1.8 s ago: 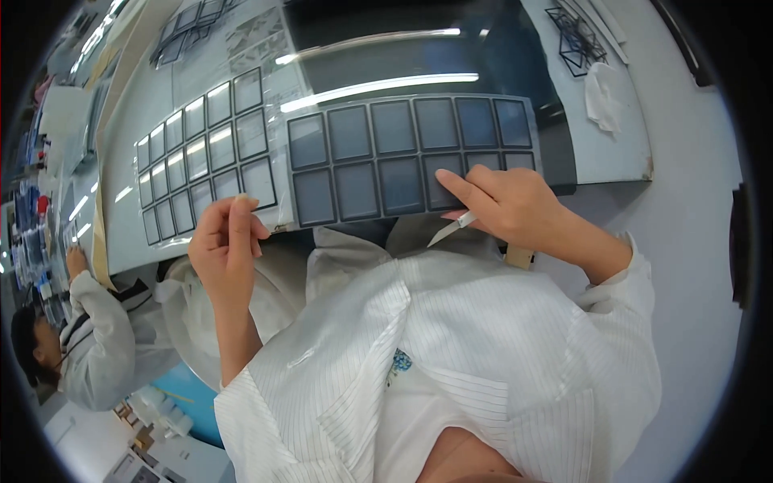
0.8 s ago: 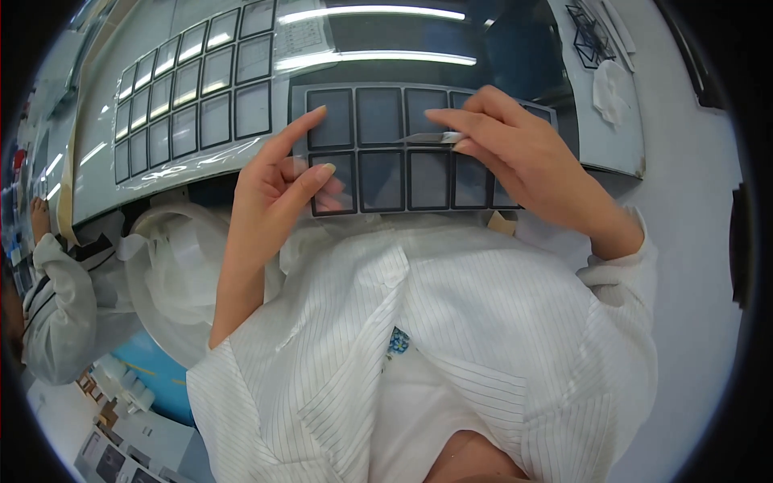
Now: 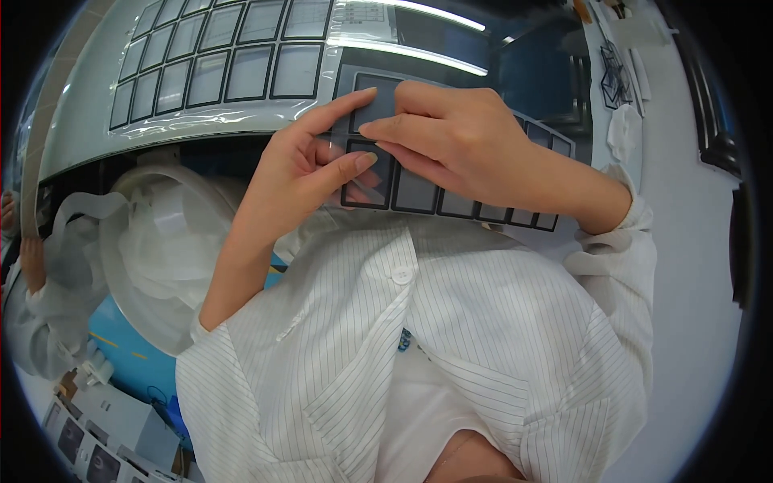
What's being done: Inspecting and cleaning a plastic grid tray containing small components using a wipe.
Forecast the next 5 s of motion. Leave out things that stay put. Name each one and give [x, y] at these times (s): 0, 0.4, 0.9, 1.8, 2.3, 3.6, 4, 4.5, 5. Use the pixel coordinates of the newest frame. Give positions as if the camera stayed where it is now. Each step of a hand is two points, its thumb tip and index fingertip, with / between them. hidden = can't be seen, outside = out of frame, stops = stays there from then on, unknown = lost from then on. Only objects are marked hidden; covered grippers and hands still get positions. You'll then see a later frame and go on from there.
small craft knife: [367, 139] [365, 141] [474, 159] [590, 177] [542, 202] [605, 5] outside outside hidden
film strip with black frames: [386, 104] [372, 101] [454, 122] [478, 132] [478, 132] outside hidden hidden hidden
film strip with black frames: [435, 197] [437, 199] [454, 188] [434, 203] [454, 218] outside hidden hidden hidden
left hand: [366, 161]/[367, 100] [367, 157]/[367, 100] [365, 159]/[360, 99] [372, 191]/[384, 125] [329, 194]/[345, 147] outside unknown
right hand: [396, 150]/[375, 135] [393, 150]/[374, 136] [490, 166]/[480, 156] [591, 181]/[593, 168] [523, 236]/[513, 209] [614, 13]/outside unknown

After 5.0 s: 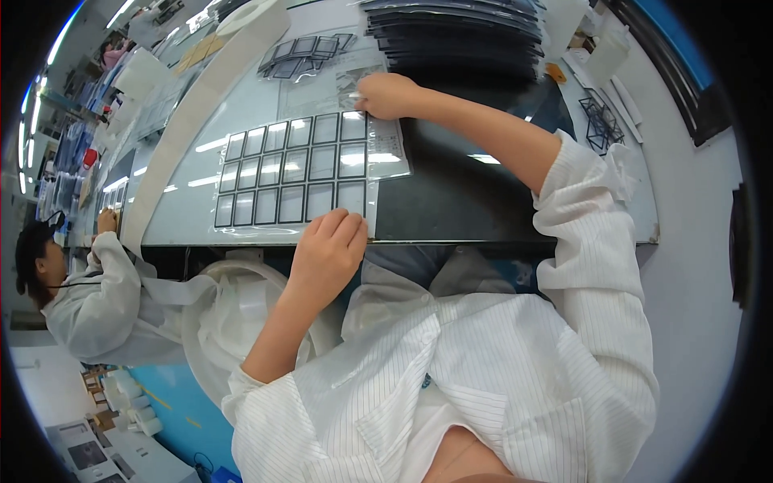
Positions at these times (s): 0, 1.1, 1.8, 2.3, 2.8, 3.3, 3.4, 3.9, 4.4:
small craft knife: hidden [543, 141] [454, 199] [390, 231] [415, 231] [438, 232] [455, 232] [544, 233] [544, 217]
clear sheet with black frame grid: [287, 151] [458, 183] [440, 193] [433, 172] [430, 169] [439, 183] [440, 185] [460, 190] [465, 185]
clear strip of six black frames: [285, 204] [455, 243] [454, 250] [432, 264] [426, 264] [437, 252] [439, 252] [462, 250] [440, 256]
left hand: [354, 242]/[364, 224] [349, 239]/[338, 223] [382, 249]/[367, 205] [381, 250]/[370, 203] [384, 248]/[373, 201] [384, 249]/[372, 203] [383, 250]/[372, 204] [378, 248]/[365, 203] [389, 259]/[377, 206]
right hand: [355, 104]/[367, 100] [531, 173]/[532, 164] [474, 201]/[453, 189] [408, 234]/[392, 225] [400, 234]/[384, 226] [455, 234]/[444, 228] [470, 233]/[459, 228] [553, 232]/[546, 228] [539, 218]/[535, 202]

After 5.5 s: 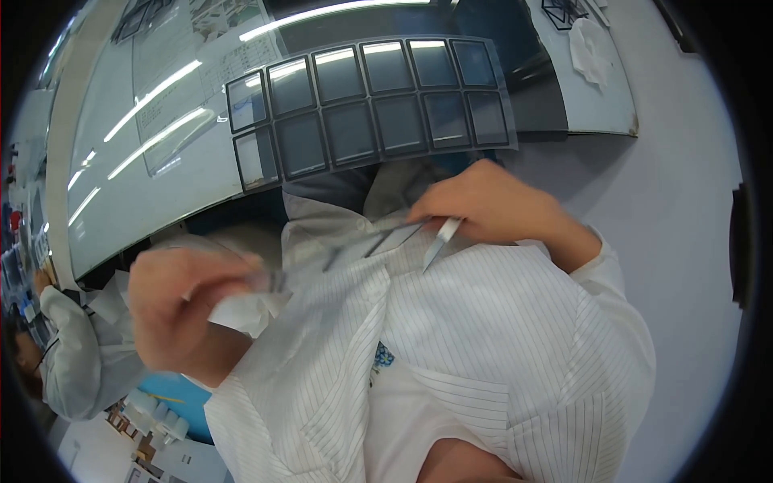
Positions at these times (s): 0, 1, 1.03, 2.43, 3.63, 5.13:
small craft knife: [442, 240] [445, 192] [446, 192] [508, 207] [312, 149] [356, 154]
clear sheet with black frame grid: [368, 101] [368, 101] [368, 101] [384, 135] [318, 160] [330, 154]
clear strip of six black frames: [344, 256] [363, 140] [364, 140] [393, 173] [346, 209] [350, 205]
left hand: [251, 289]/[250, 256] [241, 181]/[209, 175] [243, 181]/[212, 172] [268, 201]/[236, 147] [257, 206]/[239, 152] [265, 203]/[243, 149]
right hand: [433, 242]/[414, 214] [465, 159]/[425, 135] [464, 158]/[424, 134] [493, 171]/[477, 150] [339, 150]/[301, 149] [376, 150]/[357, 148]

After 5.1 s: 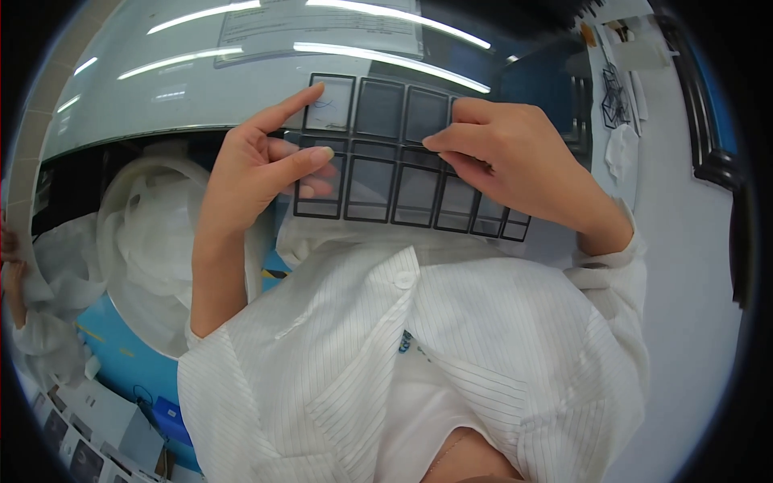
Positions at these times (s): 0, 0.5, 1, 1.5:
small craft knife: [435, 151] [540, 180] [543, 181] [523, 180]
clear sheet with black frame grid: [403, 140] [437, 150] stops
clear strip of six black frames: [411, 193] [428, 200] stops
left hand: [325, 156]/[316, 95] [308, 155]/[302, 96] [303, 151]/[293, 92] [303, 150]/[291, 92]
right hand: [453, 155]/[441, 147] [543, 180]/[533, 171] [544, 182]/[537, 173] [537, 184]/[532, 175]

